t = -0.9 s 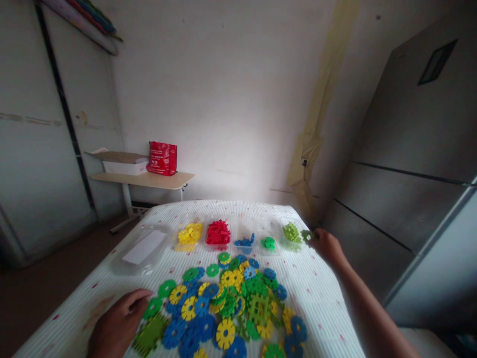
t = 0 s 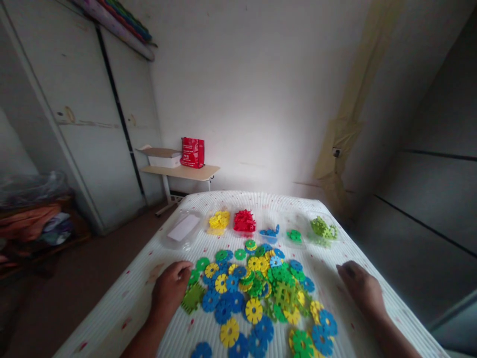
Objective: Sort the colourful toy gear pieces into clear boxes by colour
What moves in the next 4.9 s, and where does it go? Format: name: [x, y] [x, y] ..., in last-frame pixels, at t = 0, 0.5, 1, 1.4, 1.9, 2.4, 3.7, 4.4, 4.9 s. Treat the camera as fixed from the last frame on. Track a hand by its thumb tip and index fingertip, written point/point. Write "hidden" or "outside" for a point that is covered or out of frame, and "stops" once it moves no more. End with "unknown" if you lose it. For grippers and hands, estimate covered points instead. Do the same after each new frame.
light green toothed piece: [283, 295] [283, 295] [283, 295] [300, 302] [310, 305] [304, 298] [284, 274] [339, 231] hidden
left hand: [187, 270]/[192, 268] [249, 283]/[256, 278] [284, 309]/[285, 294] [287, 299]/[301, 298] [302, 303]/[307, 300] [292, 301]/[303, 296] [280, 282]/[278, 268] [196, 286]/[198, 283] unknown
right hand: [338, 270]/[344, 279] [329, 271]/[333, 279] [330, 271]/[333, 278] [331, 271]/[331, 277] [330, 271]/[332, 278] [330, 272]/[331, 278] [290, 290]/[290, 271] [345, 236]/[347, 225] [329, 216]/[332, 214]

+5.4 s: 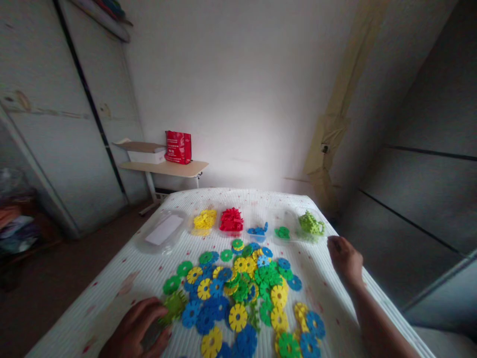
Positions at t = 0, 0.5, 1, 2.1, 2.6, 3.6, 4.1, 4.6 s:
light green solid square piece: [174, 305] [202, 302] [219, 302] [252, 288] [269, 283] hidden hidden hidden
light green toothed piece: [253, 314] [253, 314] hidden [265, 278] [274, 274] hidden hidden hidden
left hand: [165, 325]/[165, 314] [193, 320]/[195, 310] [210, 317]/[212, 311] [241, 302]/[248, 293] [258, 299]/[265, 292] [231, 292]/[238, 291] [236, 301]/[247, 277] [232, 299]/[241, 282]
right hand: [330, 242]/[328, 241] [299, 271]/[294, 269] [254, 319]/[251, 322] [271, 286]/[270, 277] [271, 296]/[272, 287] [318, 233]/[315, 233] [259, 289]/[249, 274] [258, 295]/[246, 266]

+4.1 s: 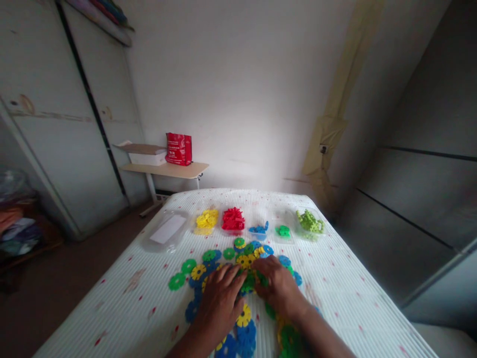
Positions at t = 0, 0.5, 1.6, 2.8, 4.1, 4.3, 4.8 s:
light green square frame piece: hidden hidden [260, 256] [298, 236] hidden hidden hidden
left hand: [239, 298]/[249, 274] [235, 295]/[243, 279] [232, 290]/[240, 288] [232, 291]/[239, 289] [232, 292]/[240, 290] [234, 289]/[240, 285] [211, 268]/[219, 266]
right hand: [261, 285]/[251, 271] [260, 291]/[248, 263] [274, 272]/[263, 255] [303, 239]/[303, 232] [331, 250]/[329, 248] [321, 257]/[319, 255] [319, 260]/[317, 258]

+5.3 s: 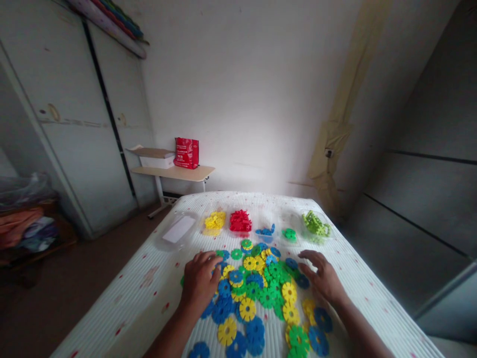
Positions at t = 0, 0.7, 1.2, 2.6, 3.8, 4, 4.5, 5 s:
yellow round gear: hidden hidden hidden hidden [223, 241] [215, 219] hidden hidden
left hand: [216, 268]/[223, 261] [201, 268]/[210, 260] [216, 261]/[219, 255] [242, 264]/[247, 257] [220, 245]/[219, 247] [211, 223]/[211, 221] [199, 256]/[202, 257] [194, 264]/[195, 266]
right hand: [302, 264]/[298, 258] [289, 265]/[285, 265] [311, 258]/[309, 261] [310, 259]/[308, 261] [310, 261]/[307, 261] [310, 260]/[307, 261] [309, 261]/[306, 261] [290, 260]/[291, 260]

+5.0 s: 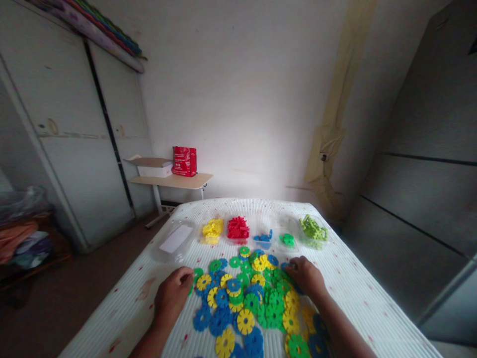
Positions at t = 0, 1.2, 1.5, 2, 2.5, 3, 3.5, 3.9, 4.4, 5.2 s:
blue round gear: [285, 266] [275, 262] [275, 267] [259, 231] hidden hidden hidden hidden hidden hidden
green round gear: hidden hidden [295, 279] [295, 279] [295, 279] [295, 279] [295, 279] [295, 279] [294, 278] [288, 237]
right hand: [288, 266]/[290, 266] [277, 264]/[275, 261] [278, 267]/[276, 264] [287, 236]/[284, 236] [323, 268]/[321, 268] [319, 268]/[318, 269] [320, 268]/[318, 269] [320, 268]/[318, 269] [294, 278]/[291, 272] [303, 238]/[303, 241]

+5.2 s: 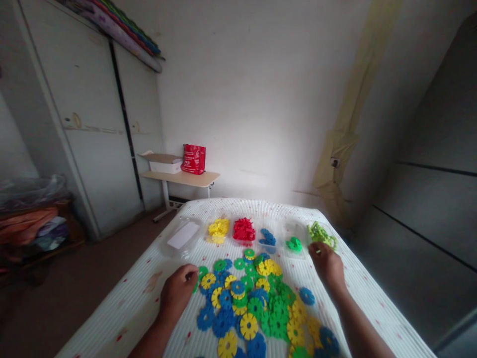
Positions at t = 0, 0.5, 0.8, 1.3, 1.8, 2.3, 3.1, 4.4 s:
green round gear: hidden hidden hidden [203, 268] [202, 271] [202, 276] [241, 284] [294, 240]
left hand: [195, 272]/[198, 274] [217, 273]/[222, 261] [221, 267]/[225, 265] [198, 263]/[203, 264] [197, 273]/[201, 272] [196, 276]/[201, 272] [238, 285]/[232, 284] [200, 295]/[208, 288]
right hand: [311, 245]/[310, 248] [317, 273]/[315, 279] [317, 273]/[315, 278] [317, 274]/[316, 279] [317, 274]/[315, 278] [317, 274]/[315, 278] [269, 284]/[265, 282] [279, 271]/[275, 263]

